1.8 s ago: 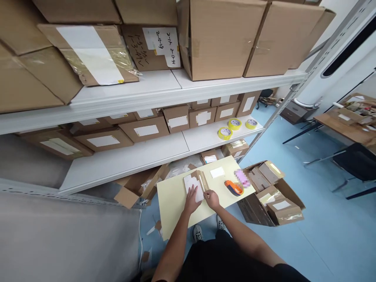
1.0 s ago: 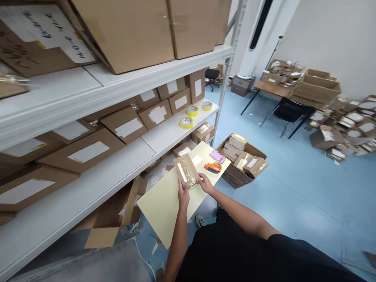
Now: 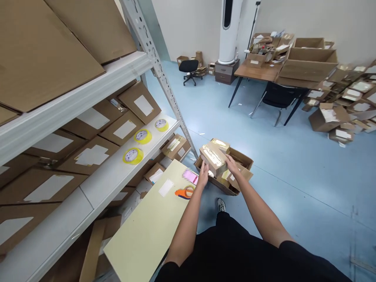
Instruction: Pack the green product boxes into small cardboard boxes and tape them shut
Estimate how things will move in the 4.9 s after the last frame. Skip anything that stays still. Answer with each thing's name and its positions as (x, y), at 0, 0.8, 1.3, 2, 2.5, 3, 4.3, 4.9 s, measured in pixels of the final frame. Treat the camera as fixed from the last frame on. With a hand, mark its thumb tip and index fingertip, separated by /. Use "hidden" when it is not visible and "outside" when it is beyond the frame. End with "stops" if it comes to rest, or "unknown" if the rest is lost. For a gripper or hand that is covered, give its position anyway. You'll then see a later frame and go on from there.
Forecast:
small taped cardboard box: (213, 157) (211, 166) (211, 166) (211, 166) (211, 166) (211, 166) (211, 166) hidden
orange and blue tape dispenser: (185, 192) (185, 192) (185, 192) (187, 193) (169, 197) (120, 252) (107, 247) (108, 199)
left hand: (208, 166)/(204, 160) (164, 180)/(164, 175) (119, 225)/(117, 215) (149, 235)/(149, 230) (144, 243)/(147, 237) (92, 275)/(101, 259) (42, 280)/(62, 268) outside
right hand: (225, 158)/(224, 154) (187, 168)/(185, 161) (139, 212)/(135, 200) (187, 202)/(187, 195) (172, 204)/(172, 197) (133, 249)/(130, 234) (114, 249)/(118, 235) (119, 199)/(118, 191)

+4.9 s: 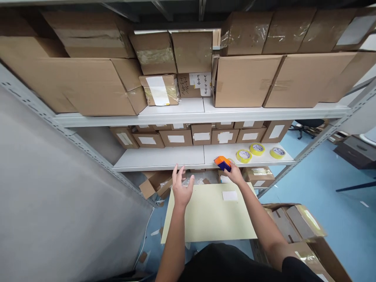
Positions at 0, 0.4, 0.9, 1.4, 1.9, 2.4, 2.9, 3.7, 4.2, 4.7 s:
orange and blue tape dispenser: (223, 163) (220, 156) (225, 155) stops
green product box: hidden hidden outside outside outside outside outside outside outside (192, 212)
left hand: (192, 176)/(185, 165) (192, 187)/(189, 181) (171, 249)/(163, 238) outside outside outside outside outside outside (194, 226)/(188, 212)
right hand: (225, 169)/(225, 164) (224, 158)/(224, 156) (199, 188)/(196, 184) outside outside outside outside outside outside/(100, 281) (200, 225)/(196, 210)

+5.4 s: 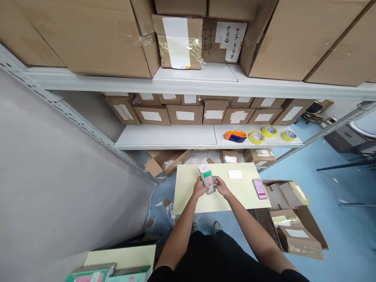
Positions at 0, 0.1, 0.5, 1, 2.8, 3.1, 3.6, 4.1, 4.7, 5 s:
green product box: (207, 179) (208, 179) (212, 184) (209, 179) (209, 180) (209, 180) (213, 180) (217, 181) (226, 184) (226, 184)
white bottle with metal lid: hidden hidden hidden hidden hidden (209, 180) (213, 179) (216, 175) (228, 159) (223, 156)
left hand: (209, 189)/(205, 178) (208, 189)/(205, 179) (209, 190)/(206, 178) (208, 185)/(210, 170) (206, 188)/(207, 175) (207, 188)/(208, 177) (213, 187)/(212, 175) unknown
right hand: (214, 187)/(212, 178) (212, 186)/(212, 179) (214, 189)/(215, 180) (212, 184)/(214, 175) (210, 183)/(211, 178) (214, 180)/(216, 173) (212, 183)/(213, 178) (216, 171)/(219, 165) (228, 154)/(231, 147) (230, 162)/(229, 143)

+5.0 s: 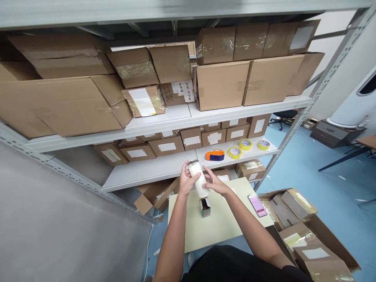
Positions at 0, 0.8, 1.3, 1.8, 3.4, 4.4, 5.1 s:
white bottle with metal lid: (198, 179) (204, 171) (202, 172) (203, 175) (206, 206) hidden hidden
right hand: (202, 184)/(202, 166) (204, 186)/(212, 164) (202, 188)/(213, 164) (203, 190)/(212, 167) (211, 203)/(214, 209) (211, 208)/(212, 206) (211, 209)/(211, 205)

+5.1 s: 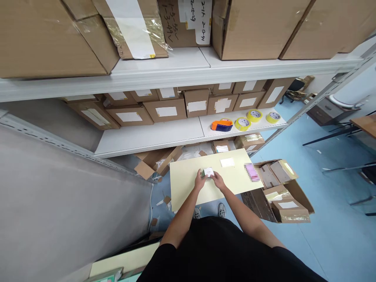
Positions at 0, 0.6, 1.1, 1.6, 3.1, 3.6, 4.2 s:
orange and blue tape dispenser: (222, 125) (222, 125) (222, 125) (220, 125) (244, 180) stops
green product box: (207, 173) (180, 168) (176, 168) (180, 168) stops
left hand: (207, 175)/(203, 169) (182, 168)/(178, 164) (174, 167)/(163, 165) (203, 153)/(197, 146) (213, 194)/(207, 187) (198, 229)/(194, 219) outside
right hand: (211, 175)/(211, 172) (183, 169)/(181, 167) (191, 164)/(194, 156) (225, 131)/(225, 121) (246, 186)/(244, 181) (222, 200)/(220, 189) outside/(159, 272)

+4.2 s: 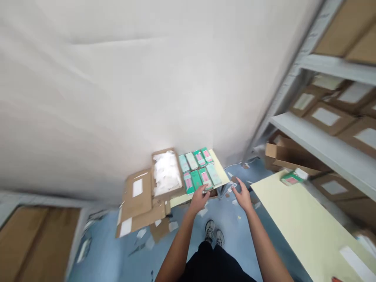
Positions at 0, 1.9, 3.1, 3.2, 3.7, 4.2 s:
flattened cardboard box with white label: (137, 194) (96, 203) (278, 234) (299, 238) (345, 220) (342, 217)
left hand: (209, 193)/(208, 184) (93, 227)/(101, 219) (231, 217)/(235, 194) (246, 216)/(250, 196) (291, 194)/(289, 189) (303, 201)/(301, 193)

